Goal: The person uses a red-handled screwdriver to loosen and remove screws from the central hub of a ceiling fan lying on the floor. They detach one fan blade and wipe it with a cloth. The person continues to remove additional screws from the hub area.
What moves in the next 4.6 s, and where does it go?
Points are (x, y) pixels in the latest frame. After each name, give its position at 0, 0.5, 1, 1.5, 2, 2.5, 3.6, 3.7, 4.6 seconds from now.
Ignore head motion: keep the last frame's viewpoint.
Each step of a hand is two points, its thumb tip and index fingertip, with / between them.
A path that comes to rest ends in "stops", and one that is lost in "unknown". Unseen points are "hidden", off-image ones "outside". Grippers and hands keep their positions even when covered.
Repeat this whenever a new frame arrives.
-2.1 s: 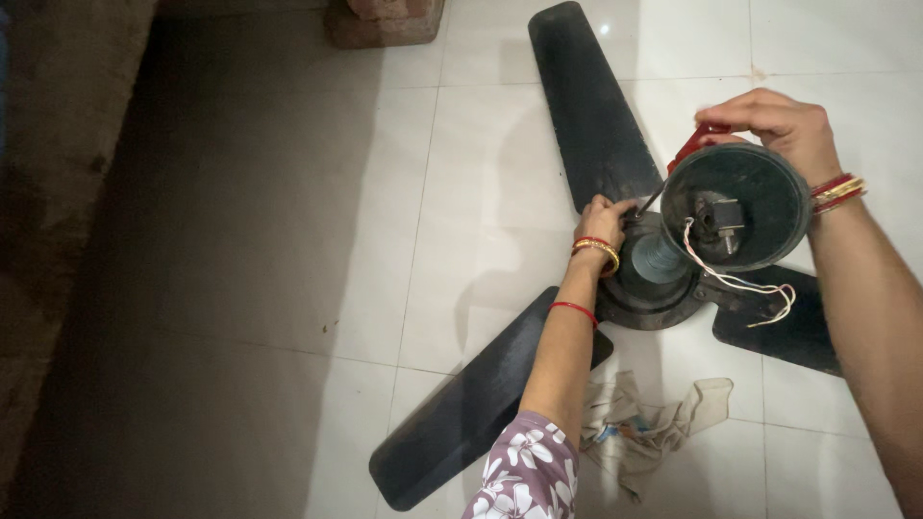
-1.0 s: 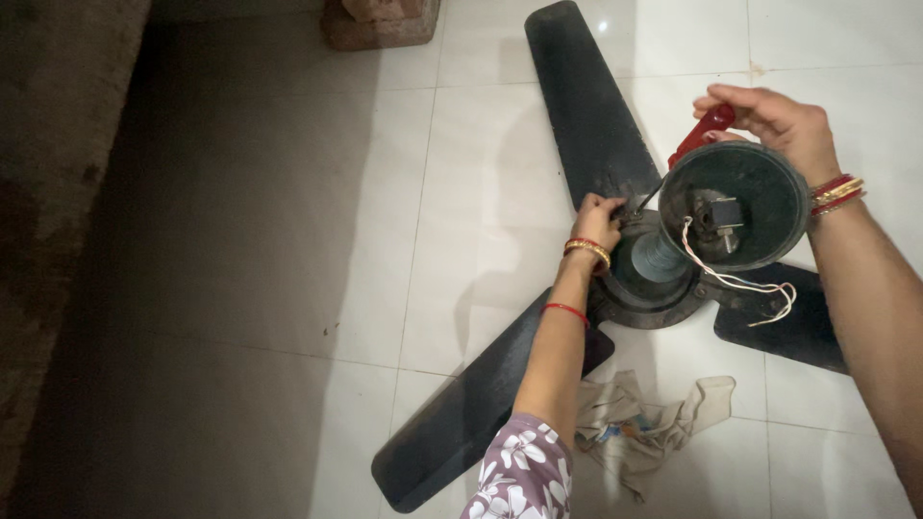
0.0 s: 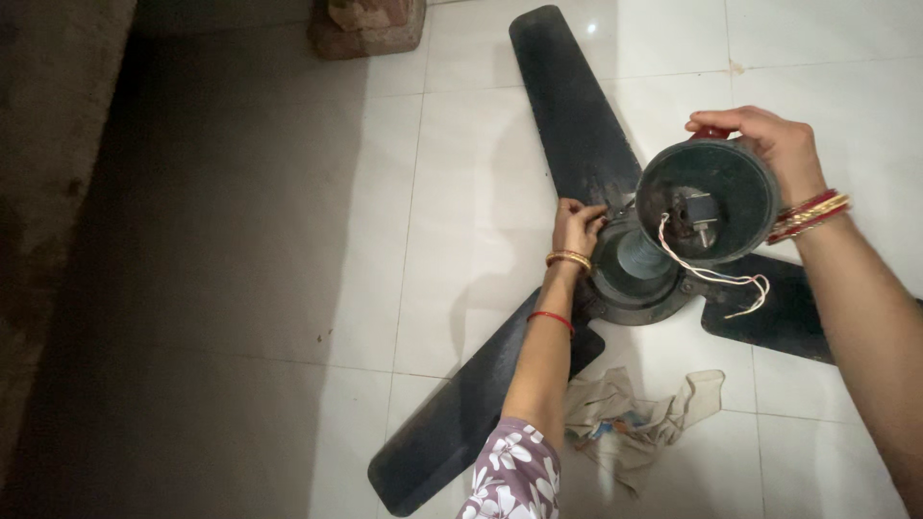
red-handled screwdriver: (704, 136) (776, 150) (759, 258) (719, 386) (750, 439) hidden hidden hidden hidden
black fan blade: (790, 311) (790, 311) (790, 311) (790, 311) (790, 311) (790, 311) outside stops
left hand: (601, 220)/(601, 210) (596, 222)/(594, 203) (615, 277)/(602, 263) (647, 323)/(626, 310) (673, 356)/(646, 324) (678, 366)/(666, 328) (674, 336)/(670, 318) stops
right hand: (702, 148)/(696, 122) (797, 135)/(832, 102) (828, 239)/(852, 232) (760, 413)/(744, 387) (712, 371)/(684, 333) (706, 321)/(701, 319) (701, 288)/(684, 283) (689, 284)/(689, 275) (695, 286)/(685, 274)

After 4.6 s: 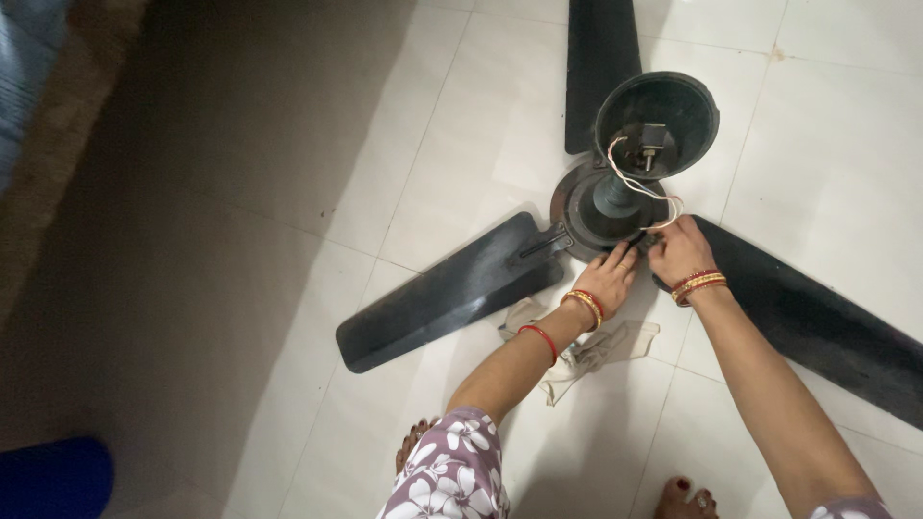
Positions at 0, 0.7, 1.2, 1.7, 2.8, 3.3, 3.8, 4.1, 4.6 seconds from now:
black fan blade: (808, 320) (809, 323) (806, 323) (806, 318) (816, 333) (818, 333) stops
left hand: (622, 288)/(629, 269) (626, 287)/(631, 270) (616, 283)/(634, 257) (566, 251)/(568, 237) (618, 310)/(625, 305) (669, 278)/(674, 287) (663, 276)/(668, 290) (664, 277)/(670, 288) (660, 267)/(662, 276)
right hand: (659, 243)/(654, 231) (650, 243)/(655, 244) (658, 235)/(655, 234) (649, 245)/(657, 236) (669, 231)/(672, 228) stops

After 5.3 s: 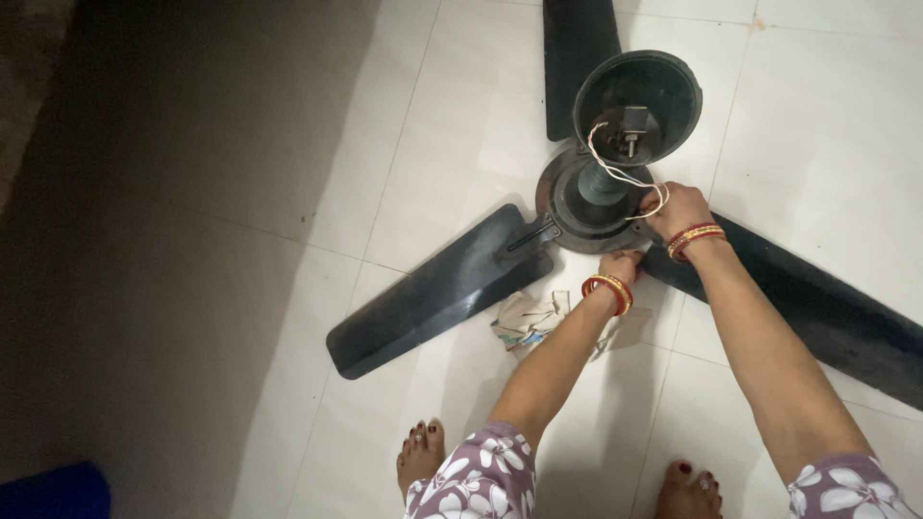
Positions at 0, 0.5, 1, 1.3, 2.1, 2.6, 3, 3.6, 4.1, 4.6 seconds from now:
black fan blade: (808, 303) (806, 301) (804, 296) (809, 297) (836, 125) (741, 199) (737, 202) (739, 211) stops
left hand: (641, 250)/(647, 251) (647, 256)/(650, 249) (618, 242)/(627, 244) (633, 248)/(639, 255) (711, 185)/(720, 173) (660, 301)/(669, 298) (645, 277)/(646, 274) (565, 263)/(571, 269) (557, 249)/(568, 253) (553, 244)/(572, 249)
right hand: (651, 213)/(647, 205) (654, 212)/(653, 207) (641, 247)/(635, 237) (694, 243)/(694, 218) (900, 132)/(893, 129) (771, 280)/(760, 273) (736, 274)/(725, 265) (577, 227)/(579, 224) (588, 233)/(573, 229) (578, 233)/(575, 227)

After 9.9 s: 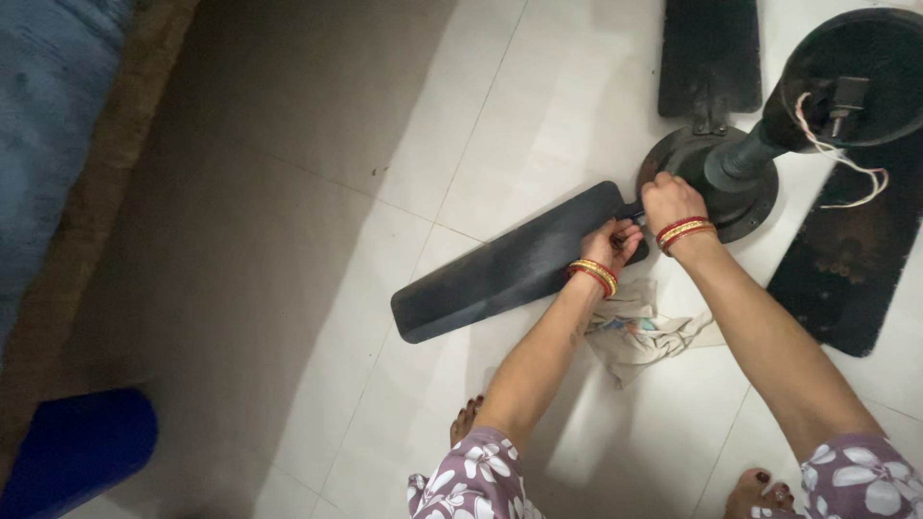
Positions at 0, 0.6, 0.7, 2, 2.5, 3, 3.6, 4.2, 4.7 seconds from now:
right hand: (655, 199)/(654, 198) (653, 198)/(655, 197) (652, 199)/(652, 197) (644, 200)/(648, 194) (648, 212)/(641, 195) (641, 218)/(634, 203) (645, 221)/(641, 213) (643, 209)/(645, 202) (627, 208)/(613, 200)

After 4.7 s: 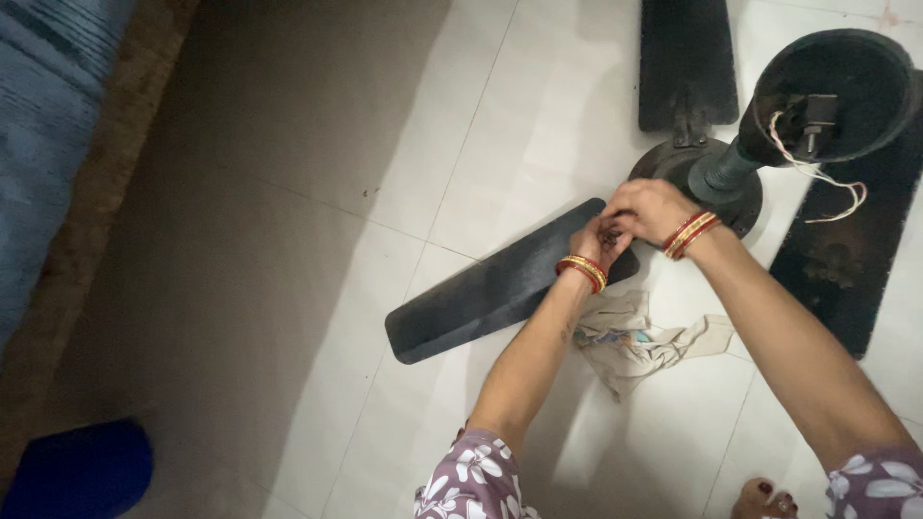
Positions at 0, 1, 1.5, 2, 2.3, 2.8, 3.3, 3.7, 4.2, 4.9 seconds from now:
black fan blade: (502, 284) (540, 282) (834, 305) outside outside (918, 218) (889, 217) stops
handful of small dark screws: (609, 235) (636, 236) (793, 258) outside hidden hidden hidden hidden hidden hidden
left hand: (600, 213)/(617, 218) (637, 214)/(649, 217) (809, 228)/(826, 237) outside (861, 199)/(860, 198) (748, 243)/(742, 244) (673, 233)/(681, 230) (677, 227)/(680, 222) (688, 236)/(692, 232) (653, 231)/(656, 227)
right hand: (619, 220)/(605, 213) (672, 259)/(664, 247) outside outside outside (834, 353)/(838, 327) (772, 199)/(772, 185) (733, 194)/(737, 180) (703, 259)/(702, 234) (625, 282)/(621, 274)

